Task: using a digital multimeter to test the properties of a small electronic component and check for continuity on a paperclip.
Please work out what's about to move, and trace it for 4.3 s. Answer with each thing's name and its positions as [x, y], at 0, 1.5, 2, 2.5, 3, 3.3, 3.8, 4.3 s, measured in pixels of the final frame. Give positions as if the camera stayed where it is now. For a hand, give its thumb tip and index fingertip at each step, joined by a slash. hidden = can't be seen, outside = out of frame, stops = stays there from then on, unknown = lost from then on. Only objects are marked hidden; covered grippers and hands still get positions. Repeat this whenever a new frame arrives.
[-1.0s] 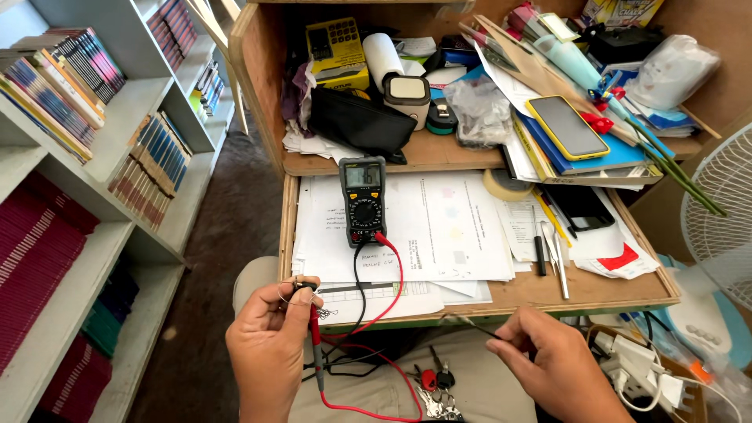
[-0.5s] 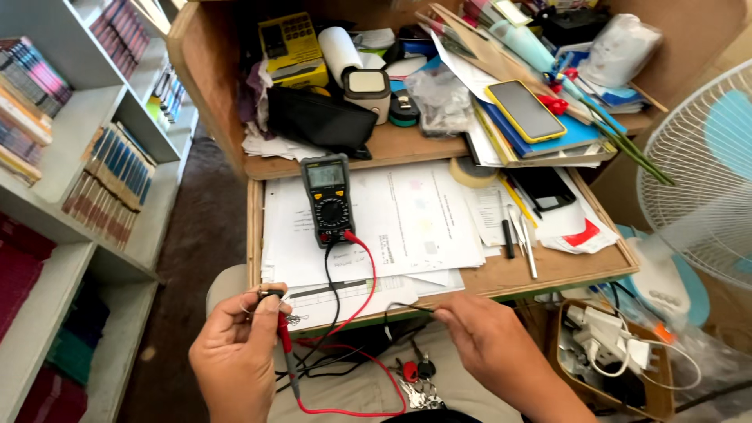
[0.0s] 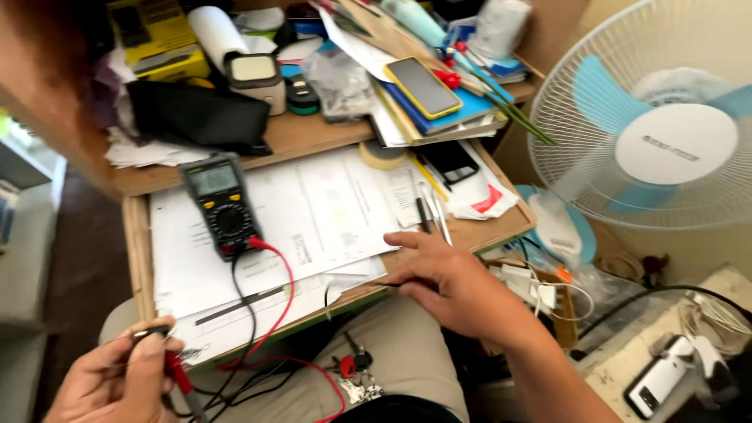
black multimeter test lead: [378, 284] [332, 333] [348, 324] [333, 326] [348, 334] [343, 336] [334, 334] [334, 349]
small black electronic component with wire leads: [149, 334] [164, 326] stops
right hand: [397, 288]/[388, 286] [365, 323]/[357, 317] [393, 317]/[344, 303] [393, 313]/[346, 304] [374, 319]/[362, 319] [369, 321]/[367, 324] [362, 321]/[358, 322] [357, 341]/[355, 338]

